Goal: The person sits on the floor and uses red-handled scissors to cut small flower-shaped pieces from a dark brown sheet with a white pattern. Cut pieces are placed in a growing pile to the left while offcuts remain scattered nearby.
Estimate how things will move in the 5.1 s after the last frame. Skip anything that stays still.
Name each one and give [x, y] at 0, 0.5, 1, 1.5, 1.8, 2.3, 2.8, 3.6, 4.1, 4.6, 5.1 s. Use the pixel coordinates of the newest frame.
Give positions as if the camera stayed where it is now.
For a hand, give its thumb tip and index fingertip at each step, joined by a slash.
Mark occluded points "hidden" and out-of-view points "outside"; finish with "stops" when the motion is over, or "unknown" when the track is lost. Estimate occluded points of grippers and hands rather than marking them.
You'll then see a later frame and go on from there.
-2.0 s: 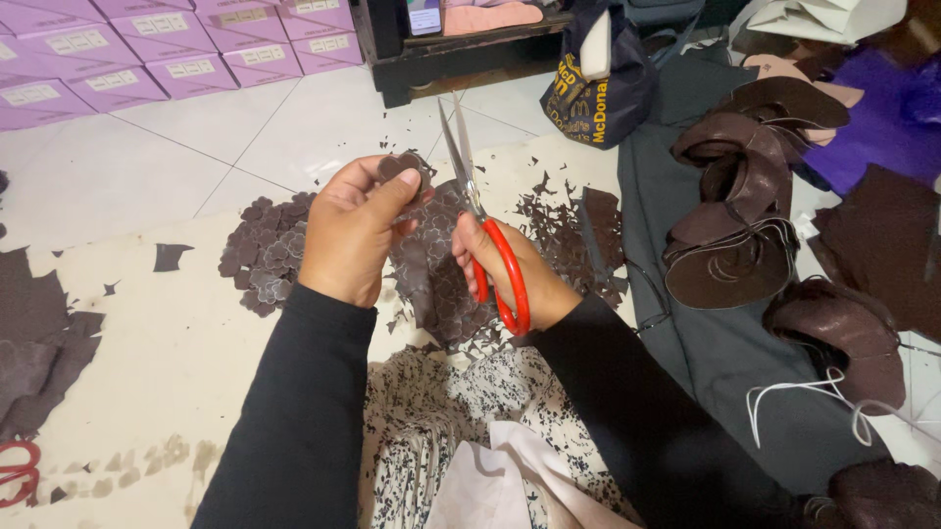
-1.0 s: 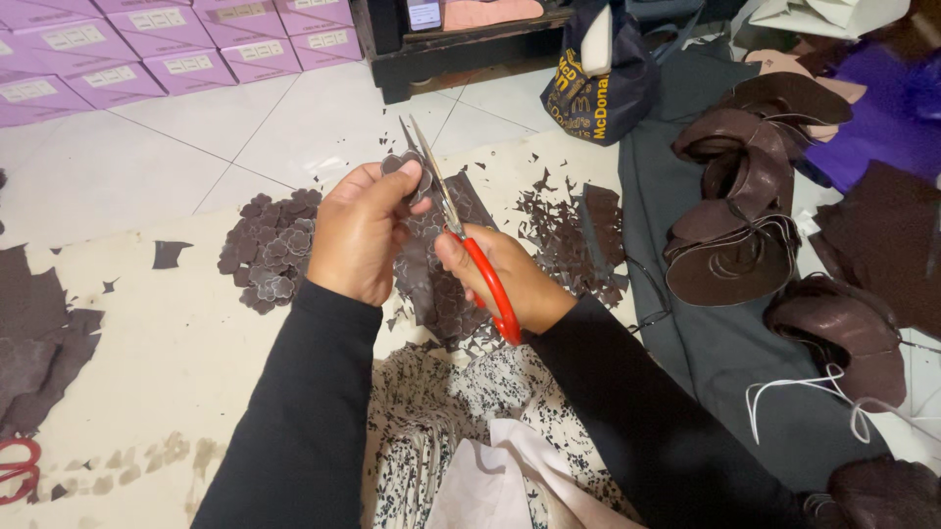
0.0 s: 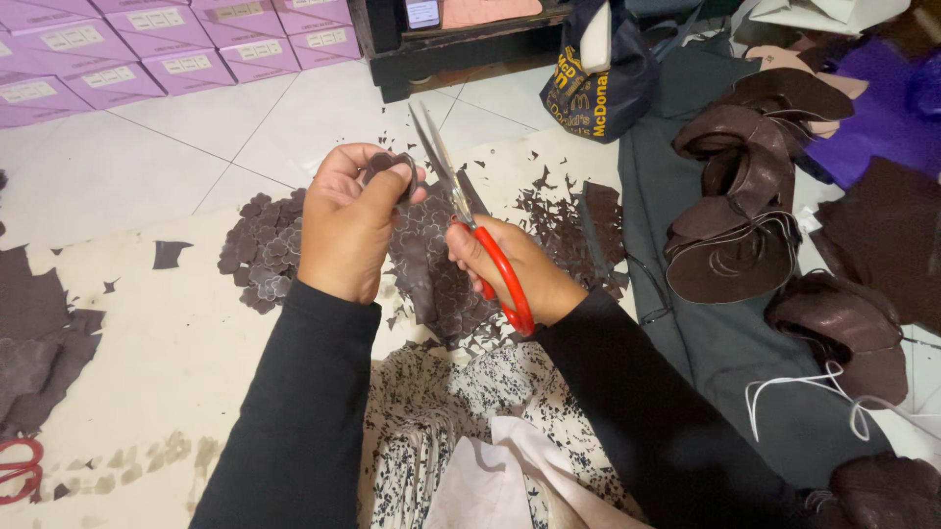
red-handled scissors: [469, 222] [462, 230] [465, 230] [472, 224] [469, 233] [467, 245] [472, 246] [472, 236] [476, 259] [503, 241] [526, 256]
small brown flower cutout: [391, 173] [405, 168] [412, 176] [413, 181] [402, 177] [406, 183] [426, 196] [425, 183] [434, 216] [438, 226] [389, 246]
left hand: [402, 165]/[393, 154] [410, 177]/[393, 149] [422, 181]/[410, 168] [417, 181]/[406, 170] [407, 176]/[405, 167] [411, 180]/[407, 171] [430, 196]/[424, 192] [427, 188]/[422, 189] [436, 214]/[427, 216] [443, 225]/[434, 222] [411, 241]/[403, 231]
right hand: [453, 232]/[459, 261] [447, 242]/[460, 267] [452, 239]/[459, 267] [465, 232]/[457, 265] [456, 242]/[459, 267] [453, 255]/[465, 278] [463, 256]/[464, 279] [462, 245]/[468, 275] [465, 265]/[474, 294] [476, 258]/[481, 269] [500, 277]/[499, 284]

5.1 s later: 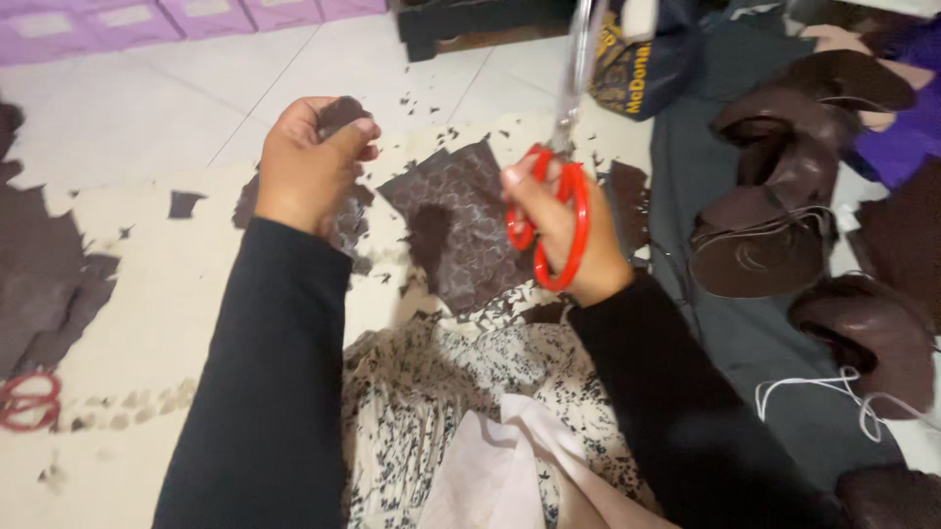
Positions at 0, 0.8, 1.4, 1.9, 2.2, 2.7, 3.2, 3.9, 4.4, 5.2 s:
red-handled scissors: [562, 150] [565, 157] [601, 137] [610, 141] [591, 145] [586, 123] [631, 75] [660, 75] [639, 57] [660, 80]
brown strip with flower outlines: [432, 247] [432, 247] [432, 247] [460, 227] [445, 235] [448, 119] [564, 122] [585, 115] [572, 60] [519, 160]
left hand: [380, 113]/[369, 97] [271, 153]/[253, 161] [461, 226]/[433, 217] [469, 241]/[434, 217] [460, 224]/[438, 221] [459, 122]/[455, 136] [465, 288]/[495, 271] outside [468, 310]/[508, 239] [510, 177]/[518, 183]
right hand: [517, 181]/[515, 196] [517, 185]/[532, 214] [547, 158]/[566, 200] [558, 169]/[577, 204] [545, 173]/[569, 203] [534, 122]/[531, 143] [556, 88]/[584, 86] [585, 102]/[607, 101] [559, 117]/[583, 111] [561, 134]/[587, 127]

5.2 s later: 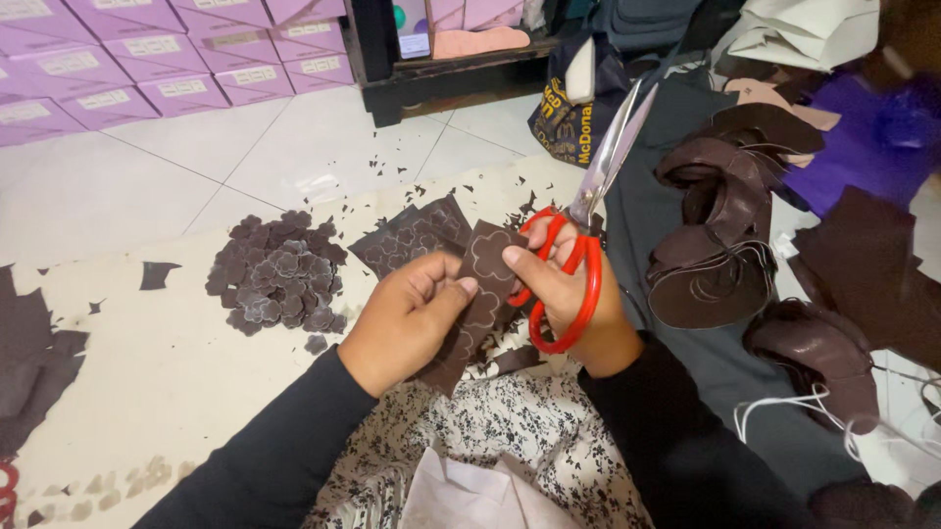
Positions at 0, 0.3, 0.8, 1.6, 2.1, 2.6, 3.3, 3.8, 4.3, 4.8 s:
red-handled scissors: [579, 216] [564, 220] [490, 263] [484, 276] [488, 281] [490, 279] [481, 280] [481, 281] [495, 286] [495, 284]
brown strip with flower outlines: [473, 301] [456, 293] [425, 267] [428, 268] [433, 266] [435, 266] [428, 272] stops
left hand: [472, 286]/[480, 290] [467, 260]/[473, 255] [424, 223]/[432, 221] [429, 223]/[434, 231] [431, 223]/[434, 231] [434, 223]/[442, 227] [429, 223]/[434, 230] [428, 223]/[433, 231] [428, 228]/[433, 236] [433, 231]/[417, 220]
right hand: [510, 254]/[530, 247] [506, 259]/[517, 257] [458, 301]/[469, 307] [470, 290]/[484, 319] [472, 288]/[484, 323] [480, 294]/[488, 319] [466, 302]/[475, 321] [468, 299]/[489, 325] [481, 302]/[504, 329] [474, 301]/[515, 325]

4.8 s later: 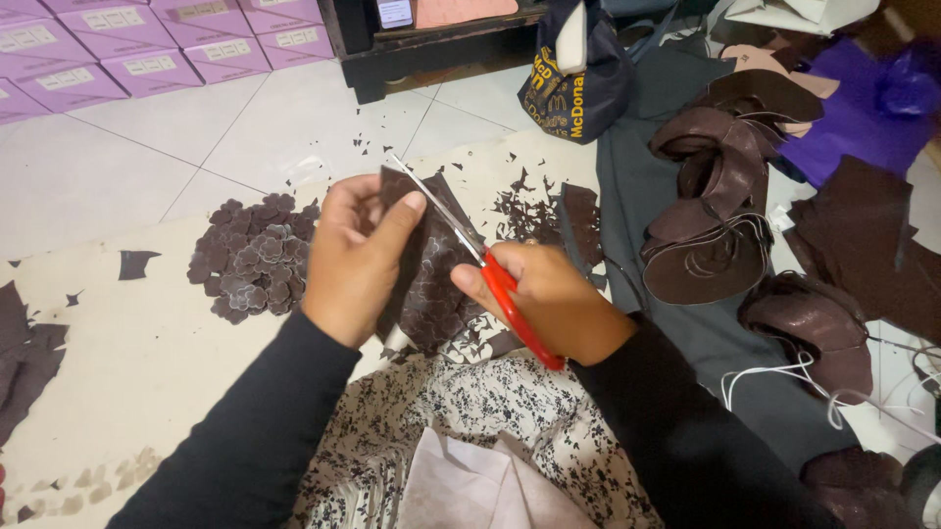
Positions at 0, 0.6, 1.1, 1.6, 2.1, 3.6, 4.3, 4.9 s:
red-handled scissors: [479, 259] [484, 246] [480, 250] [484, 248] [486, 243] [482, 243] [474, 243] [451, 180]
brown strip with flower outlines: [407, 247] [380, 183] [344, 199] [352, 204] [366, 202] [340, 205] [337, 193] [321, 136]
left hand: [412, 203]/[395, 192] [389, 182]/[451, 173] [414, 182]/[411, 176] [426, 187]/[426, 186] [415, 188]/[425, 183] [413, 188]/[422, 194] [411, 185]/[412, 178] [401, 115]/[403, 115]
right hand: [456, 277]/[502, 302] [466, 254]/[481, 294] [468, 264]/[478, 302] [471, 257]/[477, 293] [479, 256]/[474, 288] [470, 249]/[470, 293] [463, 255]/[465, 292] [450, 190]/[446, 236]

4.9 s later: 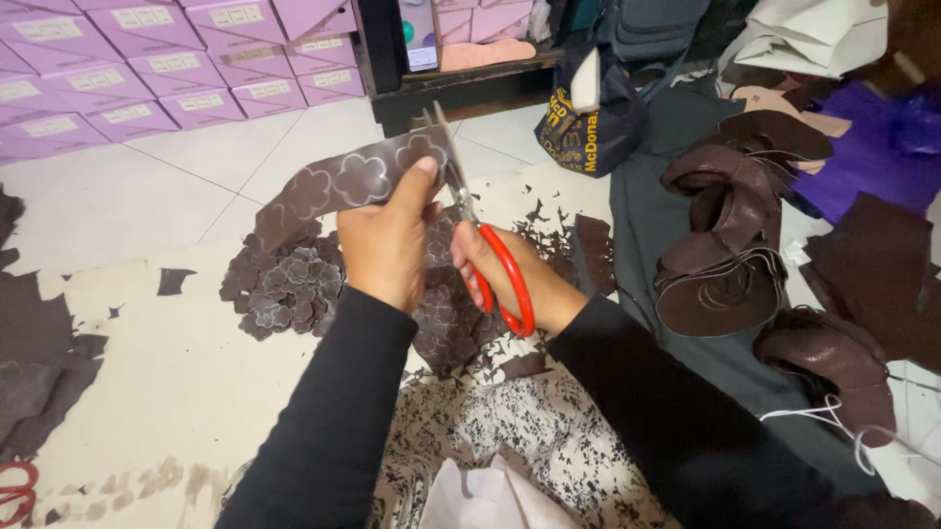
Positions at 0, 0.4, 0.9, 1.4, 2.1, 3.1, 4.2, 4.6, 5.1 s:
red-handled scissors: [469, 216] [468, 236] [470, 244] [475, 246] [477, 247] [488, 247] [486, 249] [486, 253] [489, 257]
brown strip with flower outlines: [353, 178] [345, 192] [345, 201] [351, 204] [356, 204] [359, 201] [362, 194] [358, 183] [369, 168]
left hand: [426, 159]/[427, 158] [413, 179]/[418, 182] [419, 187]/[419, 188] [425, 188]/[421, 187] [428, 190]/[424, 187] [436, 190]/[426, 184] [438, 190]/[434, 187] [432, 195]/[431, 187] [424, 190]/[414, 177]
right hand: [468, 225]/[463, 267] [465, 253]/[460, 288] [468, 257]/[461, 291] [467, 261]/[465, 293] [467, 258]/[470, 295] [478, 258]/[487, 292] [477, 260]/[482, 291] [478, 268]/[488, 297] [479, 270]/[496, 301]

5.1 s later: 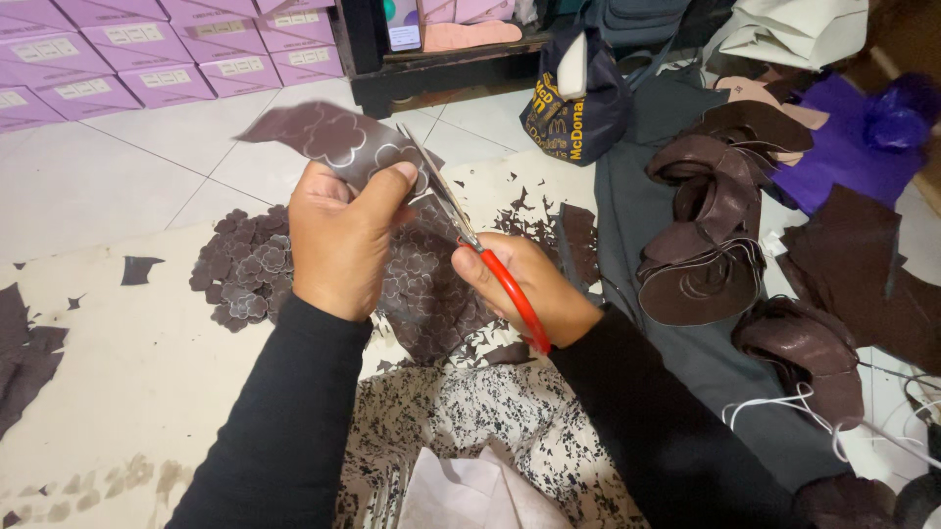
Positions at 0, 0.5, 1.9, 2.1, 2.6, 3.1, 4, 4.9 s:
brown strip with flower outlines: [344, 143] [349, 147] [347, 147] [349, 148] [351, 145] [359, 158] [364, 166] [360, 145]
left hand: [405, 168]/[394, 154] [409, 173]/[397, 162] [416, 172]/[397, 153] [415, 168]/[399, 157] [410, 165]/[388, 148] [426, 171]/[416, 162] [425, 170]/[414, 164] [407, 165]/[401, 158]
right hand: [463, 254]/[481, 288] [461, 252]/[477, 286] [458, 254]/[469, 284] [458, 250]/[473, 284] [459, 250]/[471, 282] [466, 247]/[461, 278] [463, 237]/[471, 275] [457, 253]/[464, 281]

